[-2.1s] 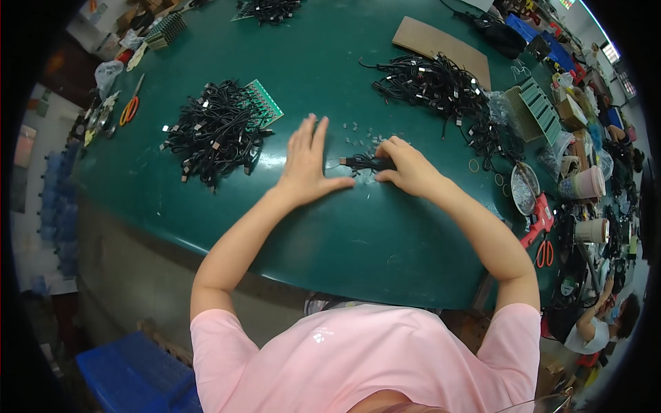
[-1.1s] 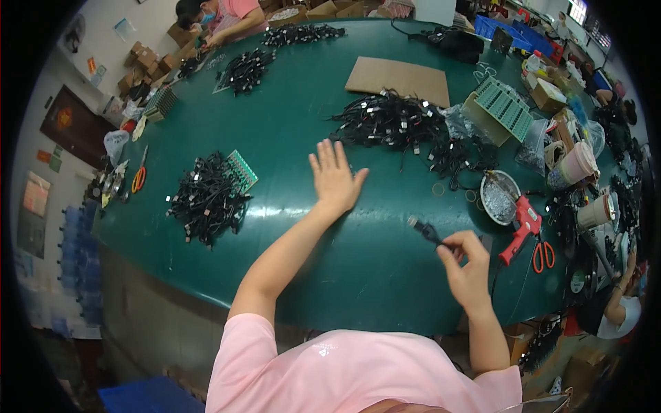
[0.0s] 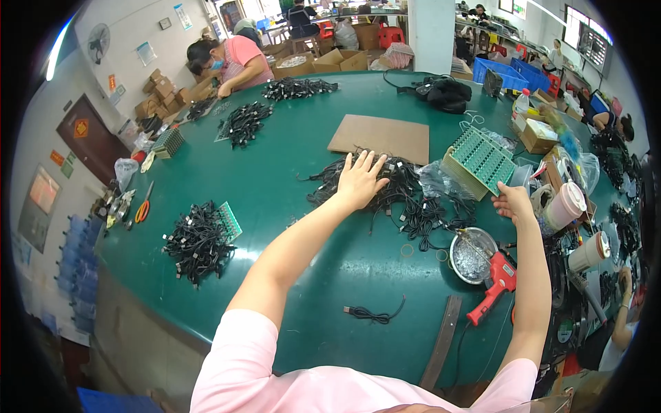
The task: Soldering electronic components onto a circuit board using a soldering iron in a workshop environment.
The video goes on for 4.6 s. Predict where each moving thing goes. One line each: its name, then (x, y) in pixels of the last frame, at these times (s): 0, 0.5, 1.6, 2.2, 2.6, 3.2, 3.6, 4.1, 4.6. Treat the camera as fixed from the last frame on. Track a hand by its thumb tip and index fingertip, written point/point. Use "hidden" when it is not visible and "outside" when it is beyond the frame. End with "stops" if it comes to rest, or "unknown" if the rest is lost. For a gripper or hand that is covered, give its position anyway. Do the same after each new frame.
bundled black USB cable: (372, 315) (386, 315) (326, 310) (318, 318) (327, 322) (340, 326) (347, 328) (353, 324) (357, 331)
green circuit board panel: (483, 159) (507, 169) (382, 322) stops
left hand: (386, 180)/(383, 154) (384, 332)/(397, 302) (331, 315)/(329, 308) (324, 322)/(336, 308) (344, 322)/(344, 316) (362, 319)/(364, 314) (360, 337)/(365, 332) (364, 329)/(367, 326) (363, 326)/(370, 327)
right hand: (497, 180)/(496, 192) (539, 199)/(534, 212) (343, 317)/(344, 299) (349, 305)/(346, 300) (358, 317)/(357, 313) (373, 320)/(373, 319) (371, 336)/(371, 334) (372, 331)/(373, 326) (373, 324)/(373, 324)

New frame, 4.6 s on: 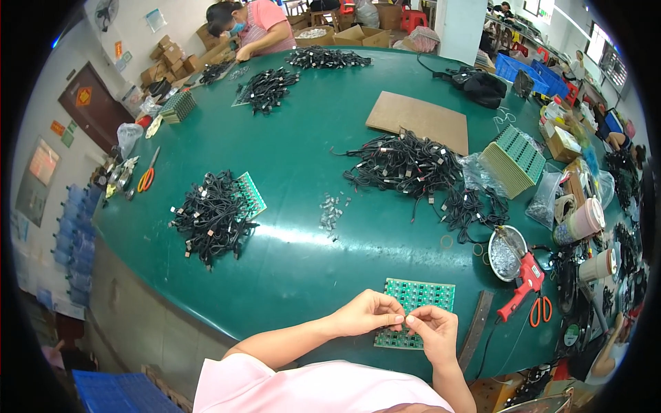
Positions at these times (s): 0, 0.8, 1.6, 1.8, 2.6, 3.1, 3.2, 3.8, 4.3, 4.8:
bundled black USB cable: (395, 324) (375, 321) (374, 322) (374, 323) (374, 323) (374, 323) (374, 323) (366, 316) (367, 311) (357, 310)
red soldering gun: (530, 275) (530, 275) (530, 275) (530, 275) (530, 275) (530, 274) (530, 273) (524, 336) (459, 308) (453, 310)
small heap of silvery solder scraps: (330, 215) (337, 210) (394, 220) (409, 223) (408, 232) (408, 238) stops
left hand: (401, 319)/(405, 320) (354, 229)/(328, 179) (410, 234)/(415, 216) (404, 224)/(409, 213) (422, 225)/(428, 213) (406, 190)/(414, 179) (412, 196)/(420, 189) (404, 321)/(399, 313) (399, 331)/(399, 325) (393, 328)/(399, 321)
right hand: (410, 318)/(409, 317) (425, 315)/(430, 304) (419, 317)/(422, 307) (427, 318)/(430, 308) (520, 313)/(518, 314) (526, 285)/(517, 287) (526, 284)/(518, 288) (502, 350)/(504, 333) (413, 331)/(424, 320) (410, 331)/(418, 326)

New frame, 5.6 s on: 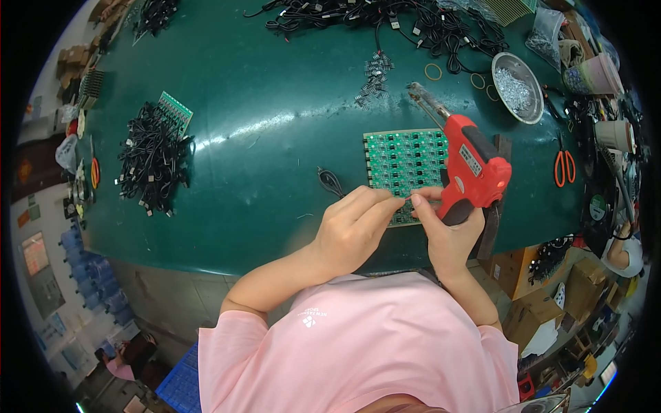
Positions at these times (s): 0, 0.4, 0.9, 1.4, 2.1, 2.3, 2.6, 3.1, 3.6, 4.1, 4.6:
bundled black USB cable: (336, 189) (336, 190) (334, 190) (313, 116) (312, 114) (312, 114) (313, 114) (312, 114) (316, 110) (315, 108) hidden
red soldering gun: (474, 163) (472, 164) (461, 178) (499, 202) (475, 188) (475, 188) (470, 194) (483, 189) (489, 192) (472, 210) (469, 208)
left hand: (392, 208)/(398, 200) (391, 209)/(398, 201) (389, 208)/(394, 200) (368, 140)/(366, 137) (370, 142)/(371, 138) (371, 142)/(370, 138) (371, 143)/(370, 137) (371, 144)/(370, 138) (363, 150)/(376, 139) (366, 151)/(376, 139) unknown
right hand: (419, 195)/(426, 189) (419, 193)/(425, 190) (409, 203)/(413, 200) (481, 237)/(481, 207) (467, 228)/(459, 229) (468, 229)/(459, 215) (461, 235)/(457, 228) (469, 231)/(460, 216) (475, 227)/(468, 197) (462, 244)/(453, 220) (455, 242)/(455, 219)

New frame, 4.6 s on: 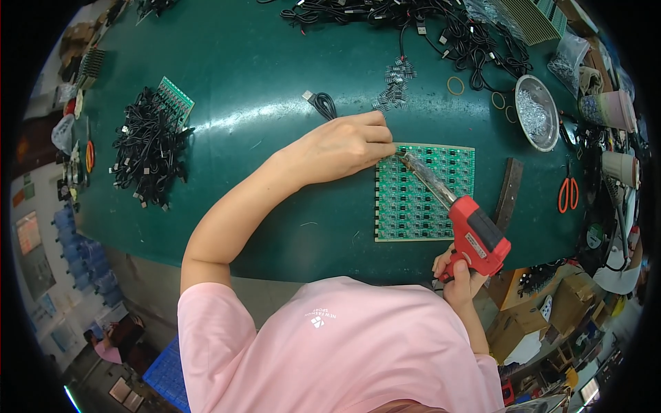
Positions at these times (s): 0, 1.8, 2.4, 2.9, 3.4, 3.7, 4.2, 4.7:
bundled black USB cable: hidden (328, 108) (336, 123) (337, 132) stops
red soldering gun: (477, 235) (483, 240) (519, 203) (527, 211) (533, 218) (489, 187) (494, 202) (483, 210)
bundled black USB cable: hidden hidden hidden hidden (334, 17) (384, 220) (386, 246) (388, 269)
right hand: (456, 260)/(458, 236) (461, 264)/(464, 233) (504, 223)/(492, 195) (513, 228)/(500, 200) (514, 236)/(504, 206) (434, 222)/(455, 190) (432, 233)/(442, 220) (429, 236)/(434, 233)

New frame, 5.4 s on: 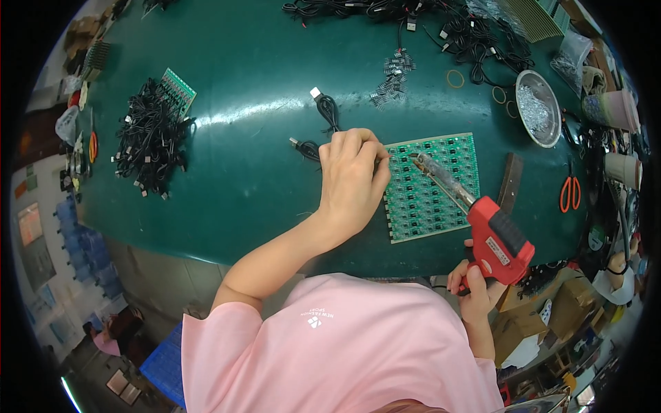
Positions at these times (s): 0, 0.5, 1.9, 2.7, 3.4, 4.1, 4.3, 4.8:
red soldering gun: (498, 242) (488, 235) (495, 232) (472, 245) (491, 249) (473, 246) stops
bundled black USB cable: (315, 154) (319, 148) (314, 137) (316, 134) stops
right hand: (472, 262)/(477, 235) (464, 258)/(463, 240) (465, 251)/(468, 223) (448, 267)/(450, 244) (461, 268)/(466, 237) (448, 268)/(451, 245) stops

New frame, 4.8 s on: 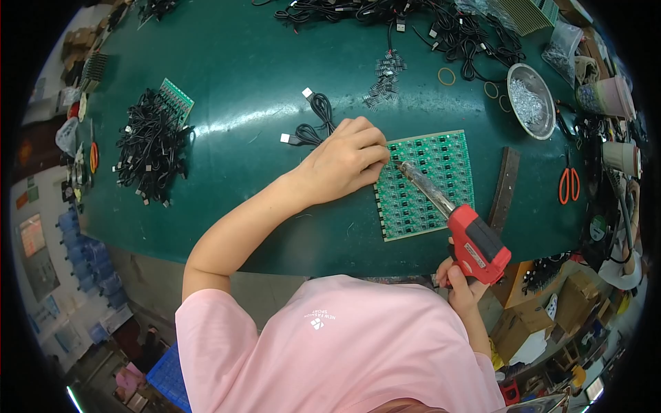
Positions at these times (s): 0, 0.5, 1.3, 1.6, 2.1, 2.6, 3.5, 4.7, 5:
red soldering gun: (477, 244) (580, 174) (575, 217) (576, 204) (503, 175) (490, 144) (482, 162) (513, 214) (494, 243)
bundled black USB cable: hidden hidden (471, 48) (448, 1) (443, 91) (419, 204) hidden (307, 190) (312, 187)
left hand: (377, 167)/(385, 159) (374, 171)/(379, 165) (469, 21)/(468, 18) outside (446, 197)/(432, 203) (418, 202)/(422, 197) (414, 214)/(417, 203) (379, 178)/(376, 176) (377, 174)/(374, 175)
right hand: (449, 267)/(454, 243) (561, 190)/(558, 184) (553, 219)/(558, 201) (556, 210)/(558, 191) (446, 204)/(467, 178) (442, 201)/(454, 168) (430, 203)/(444, 180) (486, 241)/(489, 212) (474, 273)/(477, 242)

